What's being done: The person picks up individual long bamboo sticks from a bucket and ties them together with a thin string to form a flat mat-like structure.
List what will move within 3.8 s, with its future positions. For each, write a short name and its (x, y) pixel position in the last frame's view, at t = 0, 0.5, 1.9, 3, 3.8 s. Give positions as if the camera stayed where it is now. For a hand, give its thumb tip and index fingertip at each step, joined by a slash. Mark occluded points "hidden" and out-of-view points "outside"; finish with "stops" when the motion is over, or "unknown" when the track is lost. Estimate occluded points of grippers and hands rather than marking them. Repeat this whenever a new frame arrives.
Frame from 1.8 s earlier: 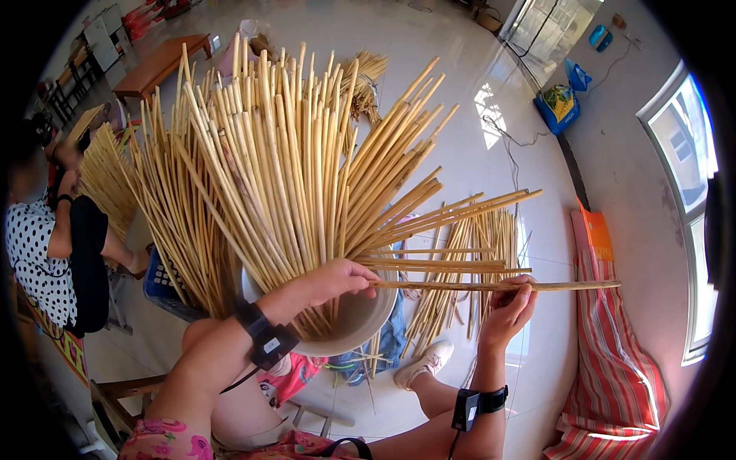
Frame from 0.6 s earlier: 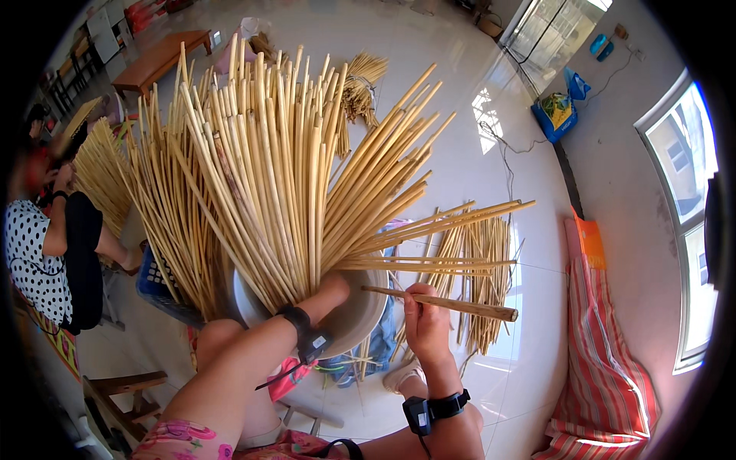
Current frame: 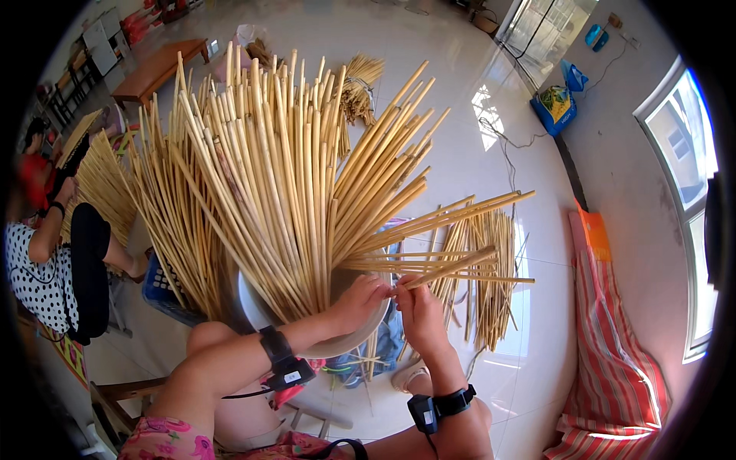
long bamboo stick: (437, 274) (487, 279) (466, 273) stops
left hand: (386, 290)/(387, 292) (365, 301)/(366, 304) (367, 291)/(369, 299) (374, 294)/(372, 302) (365, 298)/(369, 299)
right hand: (402, 290)/(402, 287) (494, 275)/(482, 275) (476, 267)/(463, 269) (475, 268)/(465, 275) (477, 268)/(466, 276)

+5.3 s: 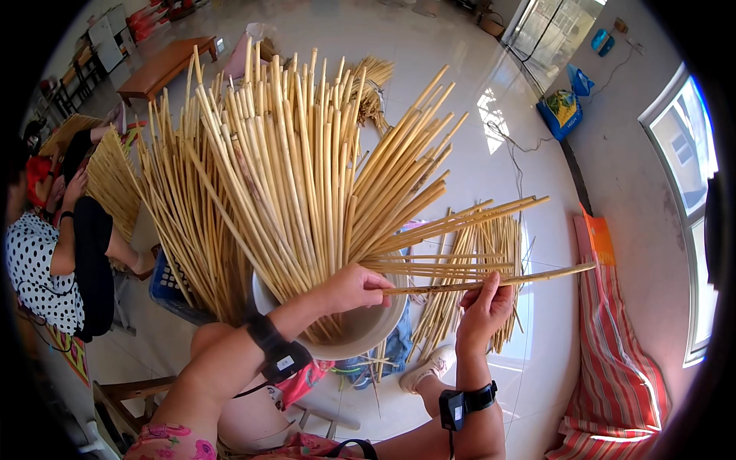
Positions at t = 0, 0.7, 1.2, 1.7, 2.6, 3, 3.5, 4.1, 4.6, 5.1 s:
long bamboo stick: (490, 284) (488, 287) (486, 286) (464, 300) (503, 287) (496, 289) (493, 287) (499, 292) (493, 293) (499, 295)
left hand: (385, 297)/(390, 296) (387, 292)/(382, 293) (370, 284)/(379, 276) (366, 284)/(362, 282) (379, 291)/(371, 300) (371, 293)/(383, 291) (375, 290)/(382, 287) (381, 298)/(376, 300) (387, 297)/(386, 296) (384, 299)/(391, 300)
right hand: (495, 275)/(485, 280) (486, 276)/(477, 280) (477, 278)/(475, 281) (429, 293)/(437, 300) (521, 279)/(508, 286) (533, 282)/(518, 289) (530, 281)/(514, 288) (521, 286)/(507, 291) stops

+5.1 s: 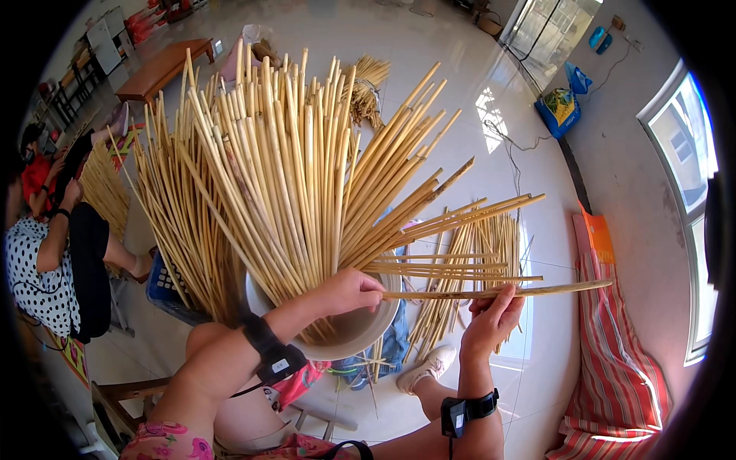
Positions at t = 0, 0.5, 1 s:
long bamboo stick: (495, 294) (490, 294) (446, 298)
left hand: (377, 299)/(385, 300) (372, 289)/(373, 276) (363, 286)/(366, 286)
right hand: (512, 288)/(499, 292) (479, 289)/(474, 288) (415, 297)/(419, 294)

